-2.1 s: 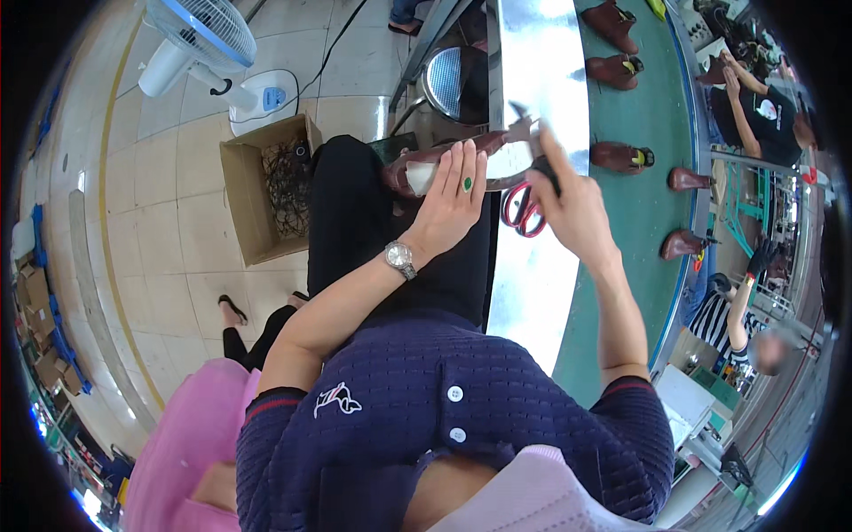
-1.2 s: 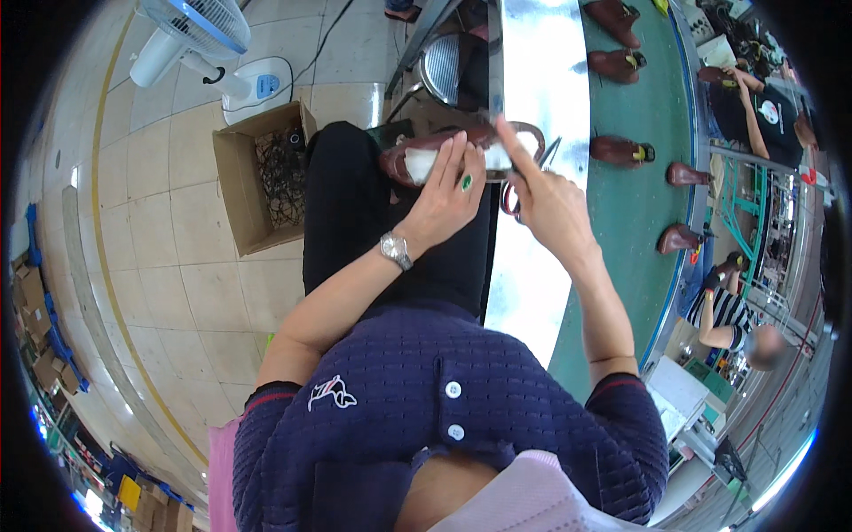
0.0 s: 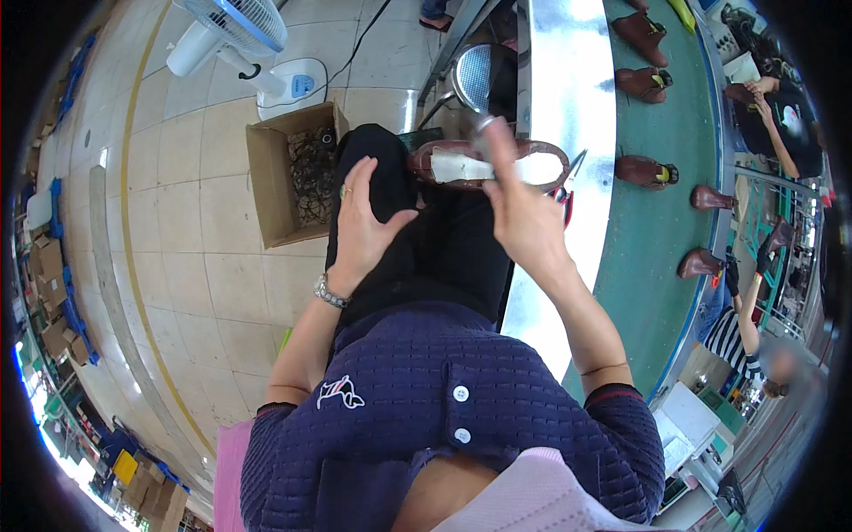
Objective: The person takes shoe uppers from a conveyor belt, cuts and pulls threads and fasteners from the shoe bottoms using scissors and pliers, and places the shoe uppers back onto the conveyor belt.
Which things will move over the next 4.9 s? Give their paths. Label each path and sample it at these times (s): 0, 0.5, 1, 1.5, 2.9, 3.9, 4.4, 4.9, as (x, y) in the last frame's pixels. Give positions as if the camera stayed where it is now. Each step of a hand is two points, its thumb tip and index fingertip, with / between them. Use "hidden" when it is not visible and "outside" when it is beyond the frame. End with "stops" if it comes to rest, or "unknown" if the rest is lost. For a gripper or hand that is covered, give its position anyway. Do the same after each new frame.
brown leather ankle boot upper: (487, 166) (480, 170) (437, 213) (352, 160) (453, 247) (491, 277) (484, 255) (507, 249)
green-handled lasting pliers: (490, 149) (529, 154) (538, 259) (538, 260) (548, 267) stops
left hand: (412, 213)/(376, 159) (458, 225)/(417, 185) (455, 229)/(430, 160) (392, 204)/(327, 110) (446, 280)/(432, 241) (433, 237)/(413, 186) (465, 224)/(452, 157) (420, 150)/(429, 150)
right hand: (493, 188)/(498, 127) (539, 185)/(531, 127) (525, 271)/(554, 230) (537, 259)/(547, 240) (449, 266)/(449, 237) (503, 301)/(500, 284) (480, 314)/(494, 271) (477, 292)/(494, 254)

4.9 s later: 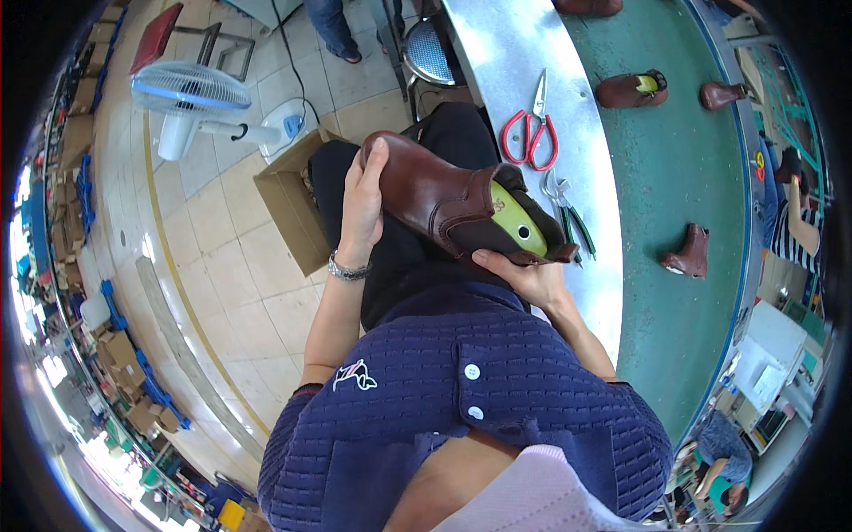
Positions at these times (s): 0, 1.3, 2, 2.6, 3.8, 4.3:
brown leather ankle boot upper: (459, 202) (663, 199) (647, 169) (655, 181) (661, 211) (661, 211)
brown leather ankle boot upper: (688, 253) (688, 253) (688, 253) (688, 253) (562, 150) (342, 147)
left hand: (380, 144)/(395, 139) (466, 219)/(494, 180) (461, 216)/(475, 207) (472, 233)/(497, 223) (509, 221)/(499, 138) (380, 197)/(303, 138)
right hand: (479, 258)/(490, 214) (683, 201)/(684, 202) (628, 141)/(651, 146) (627, 149)/(649, 148) (609, 130)/(614, 141) (375, 216)/(355, 144)

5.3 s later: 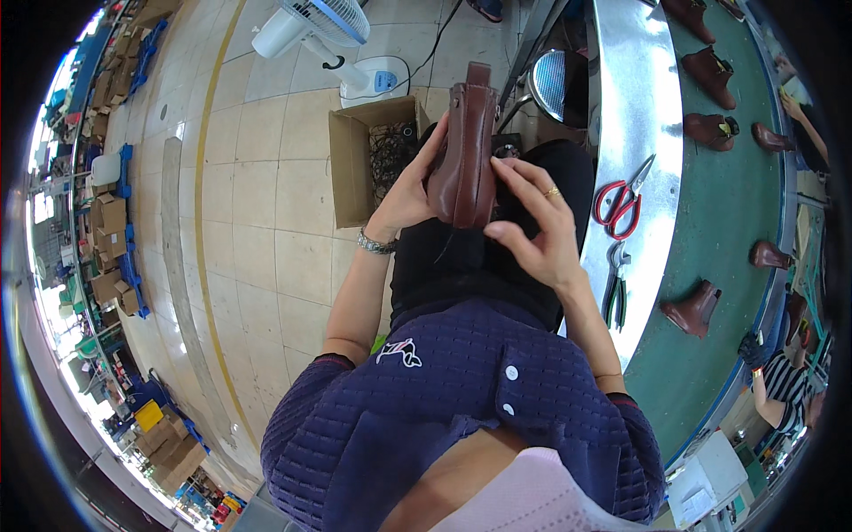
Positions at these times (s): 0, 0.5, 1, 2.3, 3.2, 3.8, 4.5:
brown leather ankle boot upper: (465, 153) (510, 239) (523, 258) (446, 194) (376, 182) (428, 172) (513, 216)
green-handled lasting pliers: (616, 282) (616, 282) (616, 282) (616, 282) (616, 282) (615, 293) (626, 297)
black thread: (445, 245) hidden hidden hidden (300, 104) (391, 130) (519, 175)
left hand: (471, 214)/(449, 115) (478, 262)/(518, 209) (527, 254)/(529, 234) (368, 142)/(415, 139) (309, 159)/(357, 152) (382, 177)/(402, 178) (509, 216)/(495, 193)
right hand: (491, 224)/(505, 160) (534, 244)/(544, 215) (537, 261)/(546, 241) (617, 173)/(597, 183) (442, 289)/(429, 308) (595, 330)/(624, 304) (617, 308)/(613, 298)

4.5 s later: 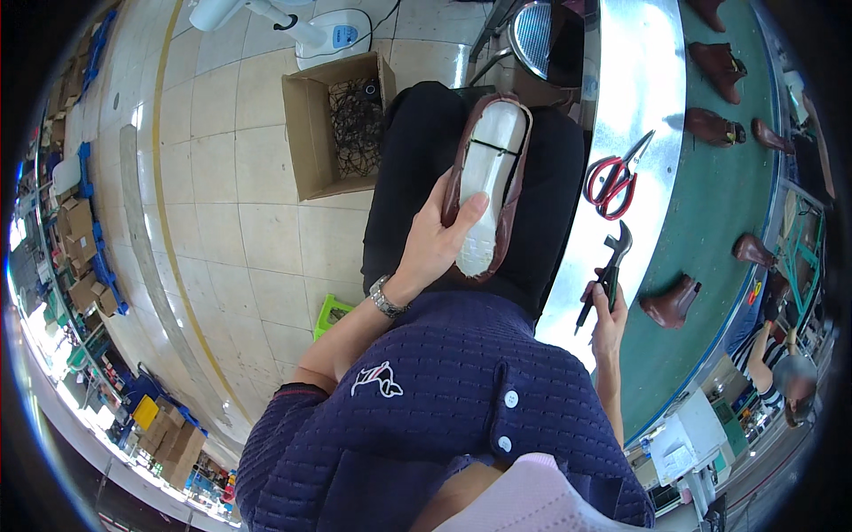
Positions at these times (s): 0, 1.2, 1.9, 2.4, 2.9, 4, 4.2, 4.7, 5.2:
brown leather ankle boot upper: (487, 184) (488, 190) (493, 178) (489, 178) (498, 181) (587, 126) (586, 144) (526, 117) (416, 157)
green-handled lasting pliers: (608, 273) (534, 173) (545, 173) (532, 108) (548, 90) (623, 259) stops
red-handled scissors: (616, 178) (616, 178) (616, 178) (616, 178) (616, 178) (616, 178) (616, 178) (616, 178) (600, 158)
black thread: (494, 146) (498, 148) (499, 142) (498, 140) (507, 140) (533, 229) (525, 235) (463, 172) (406, 122)
left hand: (482, 197)/(466, 165) (491, 112)/(500, 96) (502, 99)/(510, 92) (492, 101)/(502, 89) (494, 113)/(503, 88) (565, 199)/(584, 91) (543, 206)/(586, 117) (498, 202)/(515, 117) (403, 149)/(412, 139)
right hand: (598, 285)/(595, 272) (530, 197)/(529, 164) (552, 190)/(548, 155) (556, 151)/(545, 85) (542, 145)/(556, 80) (575, 225)/(645, 185) (558, 217)/(632, 185) (576, 204)/(613, 176) (586, 177)/(601, 174)

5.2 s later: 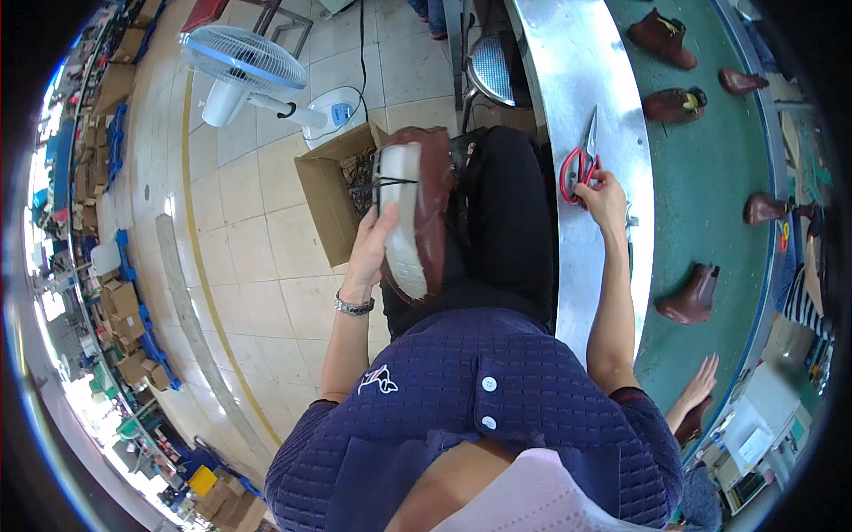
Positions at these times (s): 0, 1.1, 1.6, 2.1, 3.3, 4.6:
brown leather ankle boot upper: (413, 210) (484, 202) (481, 209) (469, 205) (525, 133) (514, 141)
green-handled lasting pliers: (630, 237) (630, 237) hidden hidden (585, 179) (566, 136)
red-handled scissors: (583, 162) (499, 264) (598, 197) (585, 169) (504, 198) (504, 198)
black thread: (393, 181) (467, 169) (485, 167) hidden hidden hidden
left hand: (393, 204)/(403, 194) (460, 197)/(437, 175) (475, 169)/(474, 160) (307, 171)/(295, 158) (540, 107)/(521, 109) (525, 165)/(524, 127)
right hand: (576, 185)/(591, 177) (504, 265)/(516, 287) (596, 206)/(613, 201) (612, 196)/(623, 185) (583, 198)/(591, 148) (573, 144)/(577, 101)

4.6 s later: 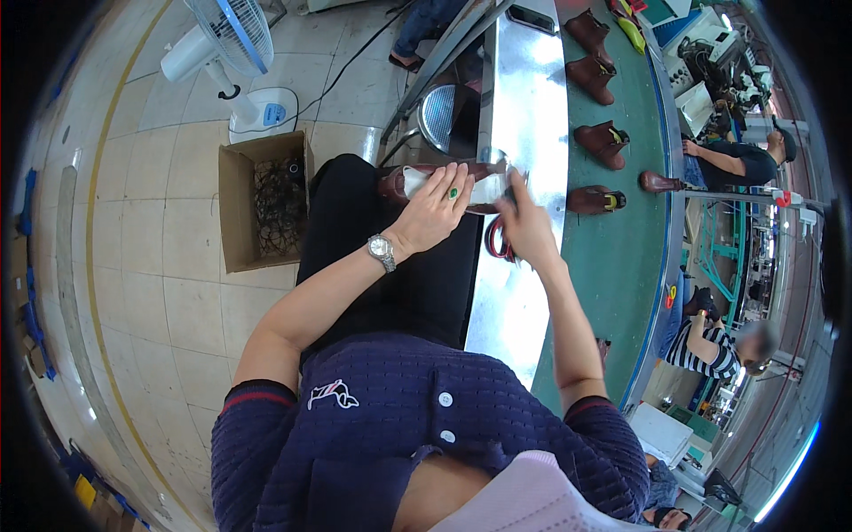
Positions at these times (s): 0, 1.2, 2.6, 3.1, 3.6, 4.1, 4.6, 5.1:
brown leather ankle boot upper: (450, 186) (449, 184) (445, 184) (452, 179) (450, 175) (437, 203) (402, 230) (409, 231)
green-handled lasting pliers: (506, 193) (490, 197) (471, 183) (459, 180) (453, 175) (488, 208) (414, 225) (426, 240)
left hand: (455, 210)/(467, 176) (454, 204)/(463, 175) (430, 202)/(436, 168) (430, 193)/(428, 162) (410, 200)/(416, 157) (414, 232)/(378, 174) (376, 224)/(372, 223) (385, 197)/(406, 188)
right hand: (506, 201)/(521, 165) (494, 210)/(495, 158) (474, 206)/(481, 152) (465, 204)/(470, 148) (447, 196)/(463, 136) (487, 217)/(493, 162) (439, 246)/(411, 205) (444, 260)/(414, 217)

